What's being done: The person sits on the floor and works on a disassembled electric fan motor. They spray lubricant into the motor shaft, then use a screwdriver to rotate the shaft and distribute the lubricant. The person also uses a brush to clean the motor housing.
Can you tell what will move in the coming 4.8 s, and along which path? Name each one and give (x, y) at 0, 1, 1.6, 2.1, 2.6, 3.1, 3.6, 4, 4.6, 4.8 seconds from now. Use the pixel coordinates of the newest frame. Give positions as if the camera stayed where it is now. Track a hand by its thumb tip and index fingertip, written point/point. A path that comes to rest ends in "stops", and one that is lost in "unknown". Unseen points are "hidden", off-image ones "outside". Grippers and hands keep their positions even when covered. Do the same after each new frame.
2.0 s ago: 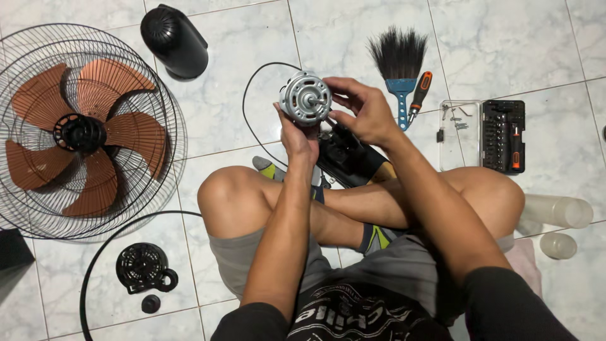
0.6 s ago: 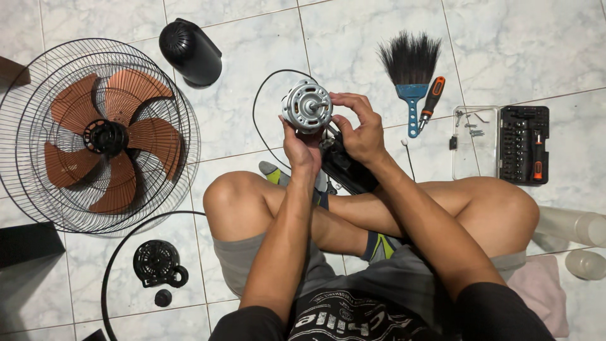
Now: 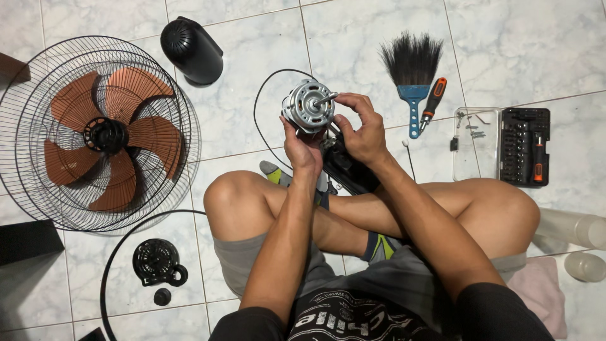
silver electric fan motor: (309, 106) (309, 106) (305, 104) (277, 99) (253, 100) (240, 109) (257, 112) (288, 103) (313, 98) (317, 98)
yellow lubricant spray can with red straw: hidden hidden hidden outside outside outside outside outside (432, 208) (406, 203)
left hand: (280, 121)/(302, 110) (280, 120)/(302, 109) (276, 111)/(295, 96) (249, 112)/(278, 90) (238, 113)/(262, 114) (239, 116)/(246, 108) (230, 118)/(248, 111) (255, 113)/(280, 102) (301, 110)/(296, 100) (307, 111)/(301, 100)
right hand: (337, 118)/(338, 99) (327, 124)/(336, 99) (417, 99)/(413, 74) (542, 251)/(578, 247) outside outside outside unknown

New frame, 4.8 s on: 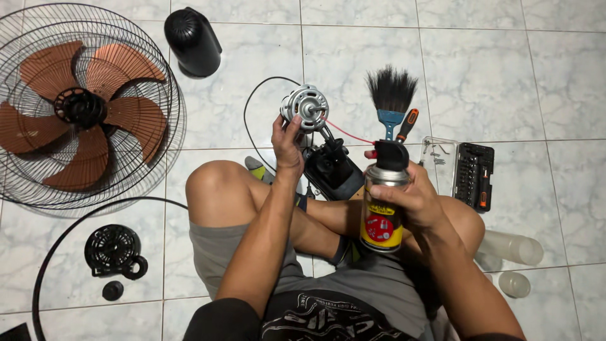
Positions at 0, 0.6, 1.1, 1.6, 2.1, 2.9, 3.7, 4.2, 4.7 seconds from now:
silver electric fan motor: (306, 108) (305, 107) (305, 108) (304, 108) (303, 108) (303, 109) (301, 109) (296, 110) (283, 111)
yellow lubricant spray can with red straw: (384, 204) (378, 192) (376, 190) (377, 188) (377, 186) (378, 183) (402, 182) (518, 237) (591, 272)
left hand: (296, 118)/(290, 108) (294, 118)/(290, 109) (294, 119)/(289, 109) (294, 118)/(289, 109) (293, 119)/(288, 109) (292, 119)/(288, 109) (290, 118)/(287, 109) (279, 118)/(288, 106) (266, 116)/(278, 105)
right hand: (376, 191)/(370, 156) (366, 175)/(359, 147) (366, 171)/(358, 146) (367, 167)/(360, 145) (368, 163)/(360, 143) (368, 159)/(362, 140) (400, 162)/(394, 134) unknown

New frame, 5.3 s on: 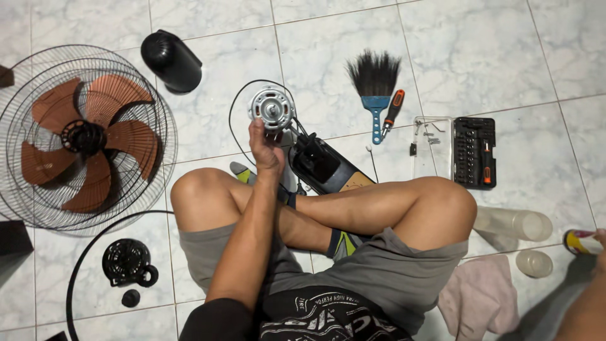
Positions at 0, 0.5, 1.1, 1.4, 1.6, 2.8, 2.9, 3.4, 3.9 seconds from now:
silver electric fan motor: (272, 110) (283, 106) (295, 105) (299, 104) stops
yellow lubricant spray can with red straw: (585, 242) (572, 248) stops
left hand: (255, 119)/(261, 112) (272, 115)/(267, 110) (292, 115)/(283, 111) (300, 115)/(288, 111) (307, 115)/(287, 111) (315, 111)/(284, 113) stops

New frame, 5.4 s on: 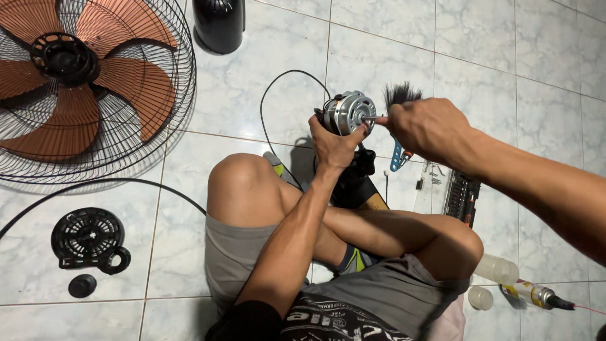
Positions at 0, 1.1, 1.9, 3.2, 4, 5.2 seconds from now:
right hand: (384, 124)/(410, 125) (392, 130)/(411, 117) (393, 132)/(400, 121) (388, 131)/(404, 134) (388, 127)/(406, 134) (403, 128)/(410, 113)

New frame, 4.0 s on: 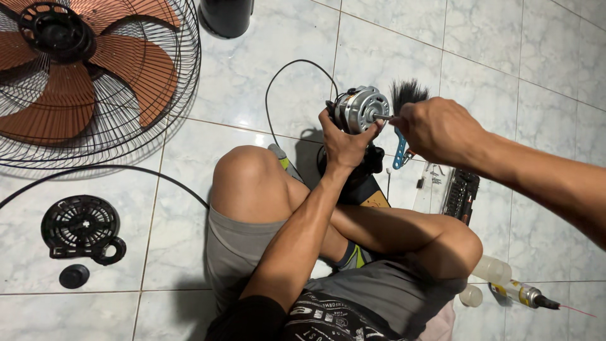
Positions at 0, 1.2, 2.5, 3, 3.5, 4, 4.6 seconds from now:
silver electric fan motor: (362, 109) (361, 110) (329, 108) (321, 104) (318, 103) stops
left hand: (380, 122)/(337, 107) (378, 120)/(334, 108) (327, 121)/(286, 118) (339, 98)/(305, 77) (342, 93)/(315, 100) (331, 92)/(311, 94) (320, 93)/(309, 91)
right hand: (397, 125)/(415, 133) (413, 127)/(420, 111) (371, 91)/(366, 96) (353, 85)/(338, 98) (333, 118)/(331, 112) (329, 118)/(331, 111) (338, 116)/(341, 112)

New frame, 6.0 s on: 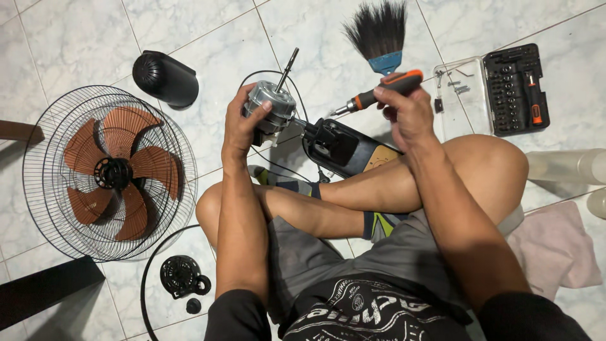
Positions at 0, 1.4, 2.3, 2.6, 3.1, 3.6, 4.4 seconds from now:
black and orange screwdriver: (376, 96) (330, 127) stops
right hand: (381, 91)/(388, 80) (340, 125)/(333, 126) (341, 123)/(332, 127) (338, 123)/(335, 130) (331, 133)/(332, 126) (332, 136)/(334, 120) (334, 128)/(338, 123)

